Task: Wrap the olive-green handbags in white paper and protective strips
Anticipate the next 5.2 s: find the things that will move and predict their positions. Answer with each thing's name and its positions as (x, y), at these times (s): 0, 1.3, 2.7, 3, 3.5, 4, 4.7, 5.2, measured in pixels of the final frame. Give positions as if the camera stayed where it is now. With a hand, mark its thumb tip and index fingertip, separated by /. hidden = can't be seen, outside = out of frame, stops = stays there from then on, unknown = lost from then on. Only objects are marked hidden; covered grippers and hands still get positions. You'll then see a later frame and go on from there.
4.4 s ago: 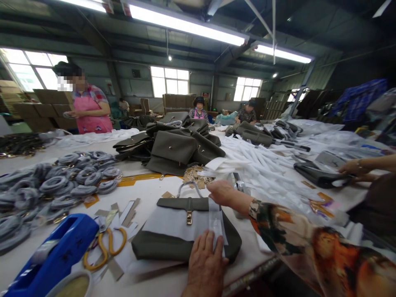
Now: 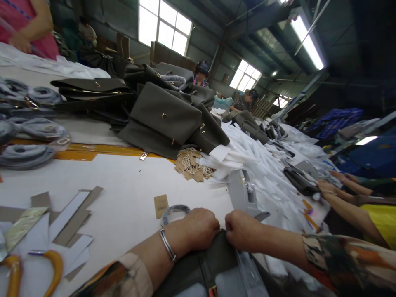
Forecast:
olive-green handbag with white paper: (207, 271) (209, 284) (212, 290) (211, 282) (211, 281) (215, 277) stops
white protective strip: (249, 271) (253, 279) (251, 286) (245, 274) (249, 277) (252, 271) (255, 271) (257, 273)
left hand: (216, 233)/(214, 237) (217, 241)/(218, 243) (213, 237)/(222, 201) (213, 236)/(225, 226) (220, 236)/(227, 242) (217, 237)/(218, 244) (218, 234)/(220, 239) (220, 236)/(219, 240)
right hand: (236, 234)/(230, 238) (234, 236)/(238, 240) (217, 231)/(216, 236) (232, 222)/(231, 227) (232, 224)/(229, 236) (237, 222)/(231, 233) stops

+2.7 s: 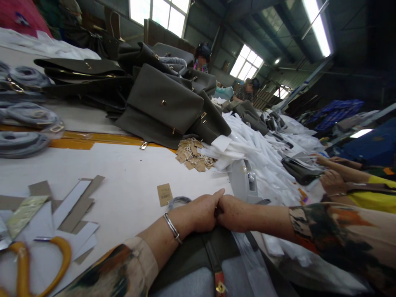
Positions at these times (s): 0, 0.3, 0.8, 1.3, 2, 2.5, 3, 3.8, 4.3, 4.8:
olive-green handbag with white paper: (215, 268) (215, 262) (215, 261) (218, 257) (220, 257) (217, 257) (214, 258) (216, 256) outside (220, 283)
white protective strip: (252, 264) (247, 254) (251, 256) (255, 252) (258, 252) (259, 253) (256, 253) (258, 253) outside outside
left hand: (215, 222)/(224, 189) (216, 221)/(227, 212) (223, 222)/(229, 226) (219, 223)/(221, 229) (221, 220)/(222, 224) (222, 222)/(222, 225) (219, 218)/(219, 224) (231, 237)/(235, 229) outside/(246, 269) outside
right hand: (220, 217)/(218, 222) (234, 208)/(232, 213) (234, 210)/(230, 221) (239, 208)/(232, 219) (240, 206)/(233, 218) (240, 207)/(234, 218) (235, 210)/(237, 222) (234, 210)/(232, 220) (296, 278)/(274, 254) (270, 292)/(250, 272)

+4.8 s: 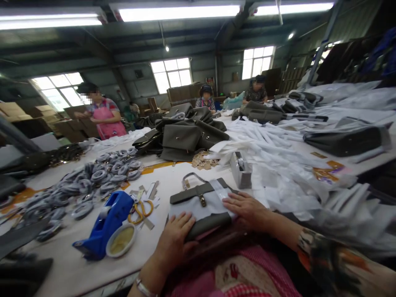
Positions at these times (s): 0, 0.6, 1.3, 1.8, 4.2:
olive-green handbag with white paper: (203, 208) (207, 201) (207, 201) (207, 202) (201, 202)
left hand: (193, 245)/(196, 220) (182, 243)/(183, 214) (182, 230)/(190, 217) (183, 230)/(192, 217) (180, 227)/(193, 215)
right hand: (240, 219)/(222, 206) (203, 232)/(188, 215) (197, 224)/(191, 217) (201, 225)/(192, 218) (232, 189)/(230, 191)

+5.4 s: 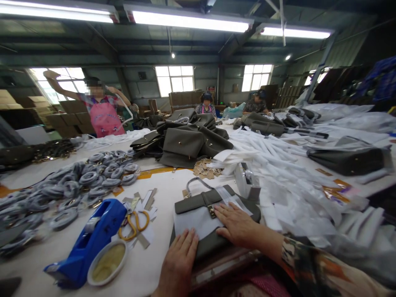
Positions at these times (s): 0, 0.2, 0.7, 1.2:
white protective strip: (230, 200) (232, 202) (237, 210) (237, 210)
left hand: (186, 252)/(198, 236) (187, 253)/(199, 237) (179, 259)/(200, 238) (187, 258)/(200, 239)
right hand: (216, 231)/(212, 210) (219, 234)/(213, 215) (212, 247)/(201, 238) (207, 256)/(194, 240)

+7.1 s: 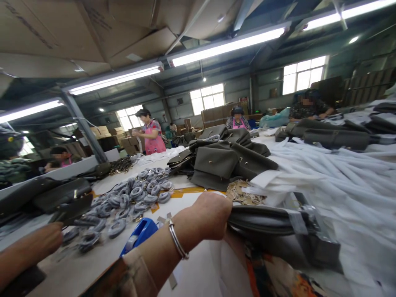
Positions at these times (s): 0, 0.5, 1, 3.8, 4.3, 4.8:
olive-green handbag with white paper: (272, 227) (262, 228) (246, 253) hidden (239, 268) (243, 261)
white protective strip: hidden hidden outside (208, 256) (208, 254) (225, 293)
left hand: (222, 222)/(225, 217) (212, 230)/(212, 225) (200, 289)/(212, 267) unknown

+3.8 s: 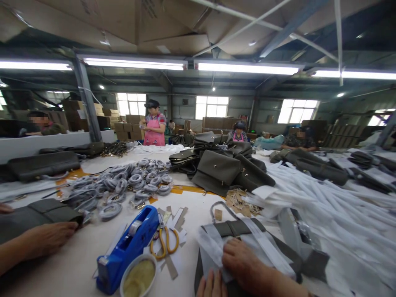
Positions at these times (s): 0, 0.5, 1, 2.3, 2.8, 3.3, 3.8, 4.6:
olive-green handbag with white paper: hidden (247, 262) (250, 257) (255, 248) (257, 242) (259, 244) (252, 259) (251, 259)
white protective strip: (213, 250) (213, 249) (238, 282) (228, 261) outside outside (229, 273) (230, 290)
right hand: (225, 260)/(225, 263) (224, 268)/(217, 249) outside (233, 291)/(218, 272) outside outside outside outside

